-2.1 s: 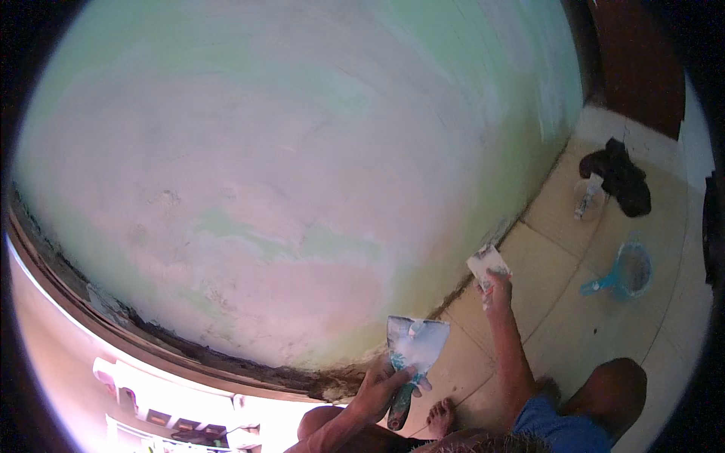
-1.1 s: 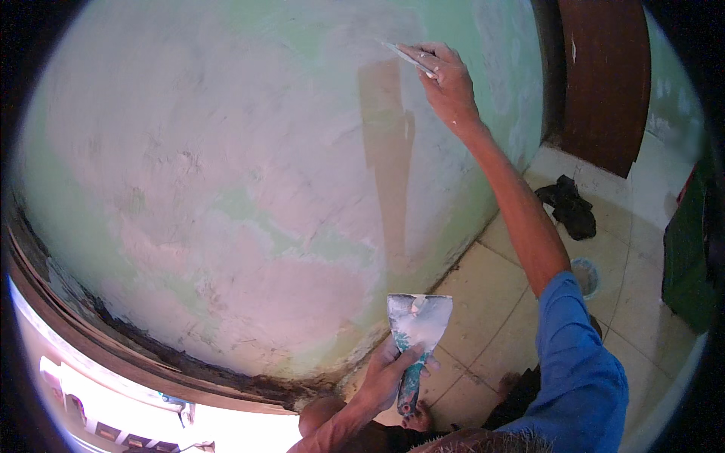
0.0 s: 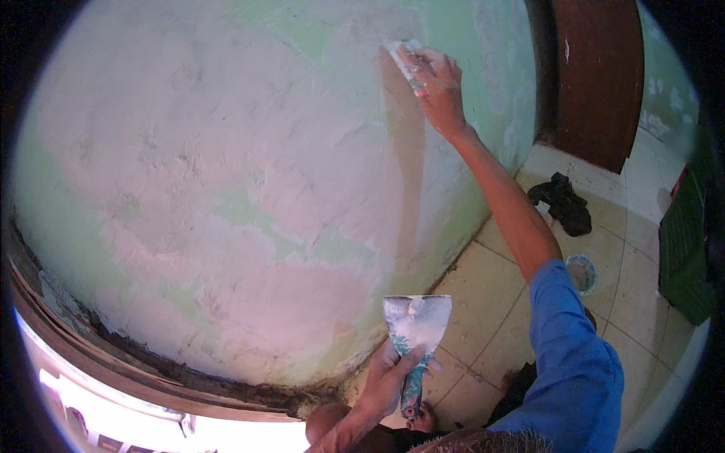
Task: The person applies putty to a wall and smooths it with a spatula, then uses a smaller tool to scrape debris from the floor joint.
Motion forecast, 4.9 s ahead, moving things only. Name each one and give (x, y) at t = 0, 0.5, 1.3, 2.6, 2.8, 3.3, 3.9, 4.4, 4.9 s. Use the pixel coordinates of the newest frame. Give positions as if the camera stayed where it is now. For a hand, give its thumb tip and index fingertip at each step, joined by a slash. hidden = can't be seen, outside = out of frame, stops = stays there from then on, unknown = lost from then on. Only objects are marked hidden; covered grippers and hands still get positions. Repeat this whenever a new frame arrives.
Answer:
putty knife with teal handle: (416, 337) (414, 335) (416, 334) (416, 333) (406, 334) (406, 332) (401, 335) (407, 325) (404, 327)
rectangular scraper with orange grip: (407, 63) (408, 62) (445, 58) (400, 40) (381, 94) (372, 122) (443, 305) (465, 54) (448, 74)
left hand: (420, 350)/(426, 340) (419, 346)/(422, 337) (422, 346)/(424, 337) (422, 346)/(424, 335) (414, 345)/(416, 336) (414, 344)/(412, 333) (416, 339)/(415, 323) stops
right hand: (411, 86)/(401, 51) (403, 83)/(406, 48) (444, 74)/(438, 45) (398, 65)/(389, 29) (392, 112)/(378, 77) (383, 132)/(365, 105) (463, 304)/(437, 305) (477, 72)/(460, 35) (453, 92)/(454, 59)

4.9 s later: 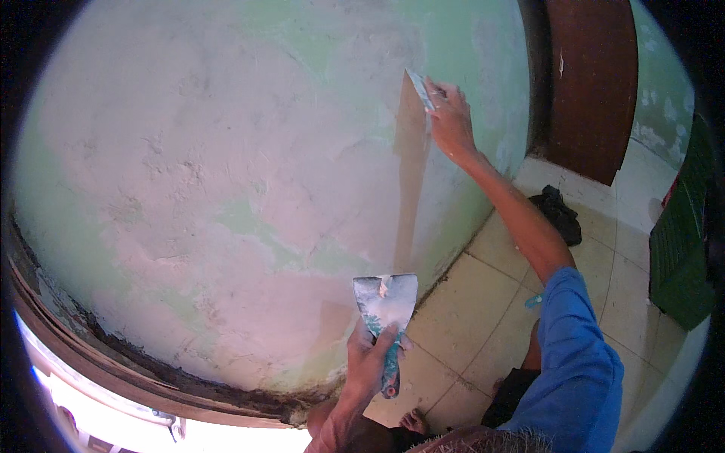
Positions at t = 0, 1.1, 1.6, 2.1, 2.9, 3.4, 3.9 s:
rectangular scraper with orange grip: (421, 91) (396, 43) (419, 264) (428, 96) (400, 42) (378, 79) (348, 90)
right hand: (427, 107)/(426, 77) (390, 64)/(388, 38) (435, 262)/(403, 258) (443, 119)/(422, 91) (397, 56)/(394, 33) (386, 101)/(377, 68) (352, 110)/(348, 78)

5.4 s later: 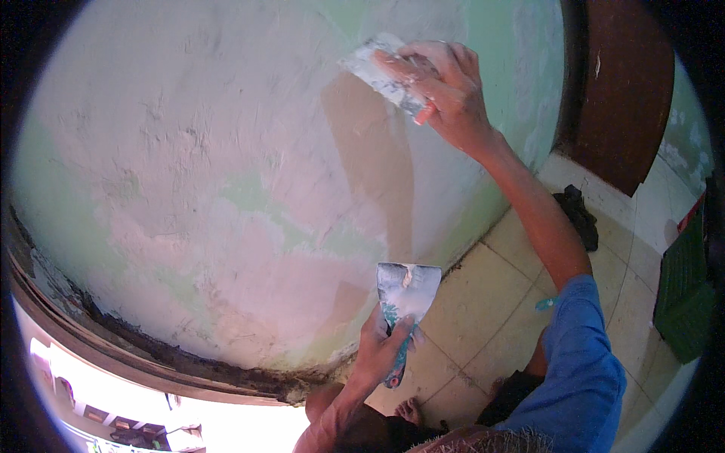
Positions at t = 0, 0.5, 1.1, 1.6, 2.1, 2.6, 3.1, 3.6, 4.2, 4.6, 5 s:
putty knife with teal handle: (404, 305) (410, 303) (402, 299) (377, 299) (384, 305) (389, 307) (388, 307) (385, 307) (386, 305) (385, 312) (381, 313)
rectangular scraper with orange grip: (389, 76) (433, 64) (454, 253) (469, 223) (409, 92) (381, 108) (441, 51) (419, 72) (411, 36) (429, 143) (395, 178)
left hand: (410, 318)/(410, 307) (415, 317)/(415, 305) (411, 305)/(410, 293) (387, 309)/(384, 295) (396, 318)/(393, 306) (400, 322)/(398, 308) (397, 321)/(396, 307) (394, 321)/(394, 308) (397, 321)/(395, 309) (395, 326)/(392, 313) (391, 330)/(391, 317)
right hand: (408, 93)/(382, 59) (425, 95)/(420, 54) (465, 259)/(441, 244) (478, 235)/(458, 210) (422, 113)/(406, 71) (400, 128)/(377, 91) (453, 68)/(444, 40) (427, 99)/(416, 72) (436, 53)/(402, 18) (450, 153)/(434, 123) (408, 196)/(393, 163)

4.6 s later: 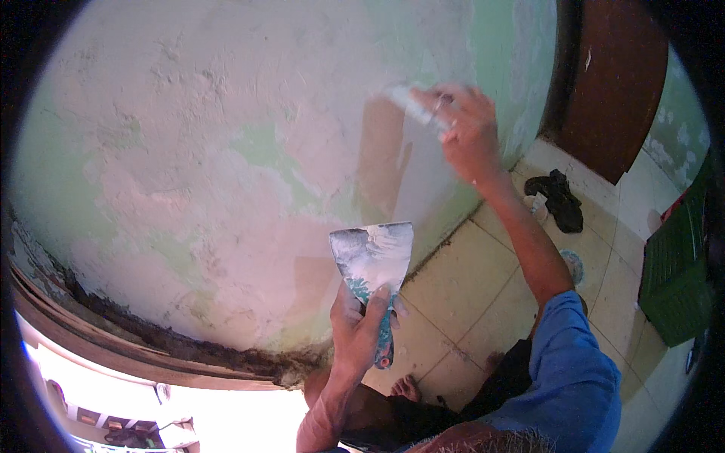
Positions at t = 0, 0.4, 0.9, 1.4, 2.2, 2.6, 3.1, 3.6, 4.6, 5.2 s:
putty knife with teal handle: (375, 272) (371, 272) (371, 276) (358, 281) (365, 279) (363, 276) (365, 268) (399, 271) (391, 283) (381, 276)
rectangular scraper with orange grip: (417, 109) (384, 136) (362, 164) (326, 156) (386, 147) (417, 77) (438, 150) (438, 221) (421, 257) (438, 248)
left hand: (386, 285)/(382, 273) (382, 288)/(381, 277) (383, 297)/(381, 284) (373, 300)/(370, 284) (377, 299)/(377, 283) (373, 296)/(372, 283) (356, 274)/(370, 269) (391, 274)/(392, 265) (392, 285)/(396, 283) (367, 303)/(378, 270)
right hand: (436, 119)/(421, 89) (396, 154)/(382, 122) (376, 185)/(356, 153) (333, 171)/(324, 132) (403, 161)/(380, 137) (410, 98)/(403, 60) (453, 162)/(442, 148) (448, 216)/(432, 211) (435, 260)/(422, 249) (449, 252)/(432, 241)

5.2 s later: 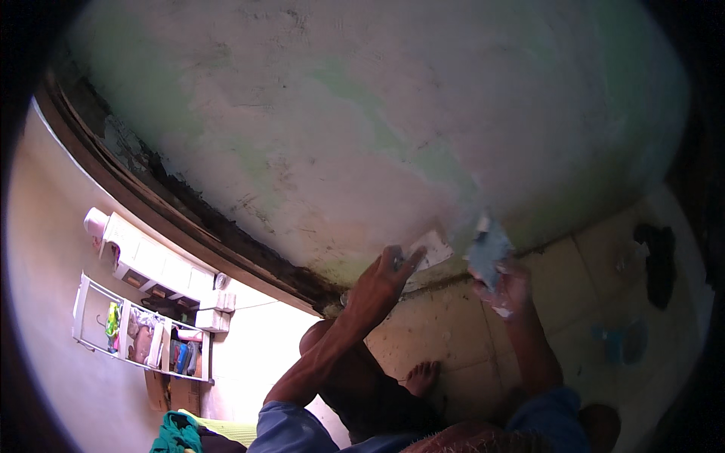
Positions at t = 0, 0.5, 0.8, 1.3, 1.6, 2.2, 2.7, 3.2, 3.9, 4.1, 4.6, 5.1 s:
putty knife with teal handle: (421, 256) (452, 299) (466, 322) (458, 314) (464, 315) (450, 314) (445, 312) (450, 317) (461, 313) (462, 312) (441, 277) (399, 258)
rectangular scraper with orange grip: (489, 254) (526, 180) (360, 99) (284, 77) (251, 60) (252, 86) (237, 90) (254, 103) (321, 15) (298, 37) (365, 74) (462, 235)
left hand: (398, 276)/(420, 248) (428, 315)/(452, 292) (439, 331)/(471, 315) (430, 319)/(458, 304) (435, 322)/(462, 307) (422, 319)/(447, 305) (421, 320)/(449, 307) (425, 320)/(452, 308) (431, 320)/(457, 305) (433, 318)/(457, 306) (419, 296)/(432, 274) (389, 253)/(413, 259)
right hand: (498, 263)/(487, 242) (516, 200)/(518, 168) (393, 114)/(347, 80) (310, 83)/(271, 79) (284, 68)/(227, 60) (279, 85)/(222, 69) (261, 90)/(206, 67) (286, 113)/(229, 109) (358, 15)/(309, 24) (331, 34)/(280, 44) (397, 83)/(339, 65) (469, 247)/(454, 224)

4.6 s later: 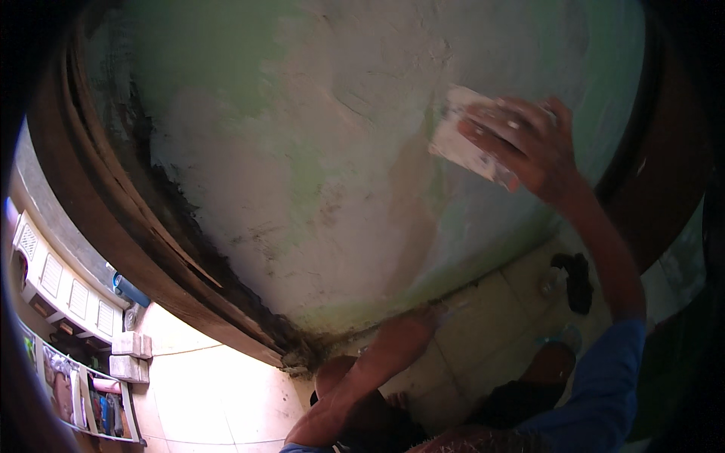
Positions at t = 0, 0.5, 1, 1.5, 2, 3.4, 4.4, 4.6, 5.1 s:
putty knife with teal handle: (445, 310) (446, 295) (449, 268) (470, 293) (484, 304) (457, 324) (462, 325) (461, 326) (454, 324)
rectangular scraper with orange grip: (476, 136) (500, 271) (514, 262) (540, 235) (497, 108) (457, 84) (457, 107) (475, 111) (437, 149)
left hand: (427, 330)/(435, 310) (443, 292)/(453, 295) (439, 290)/(442, 267) (458, 316)/(467, 291) (467, 323)/(480, 301) (432, 342)/(451, 322) (437, 339)/(456, 320) (437, 340)/(455, 322) (434, 338)/(450, 321)
right hand: (488, 150)/(469, 121) (508, 279)/(490, 263) (539, 278)/(528, 277) (550, 260)/(553, 244) (514, 133)/(502, 105) (462, 106)/(456, 66) (461, 133)/(453, 91) (475, 131)/(474, 84) (439, 162)/(436, 116)

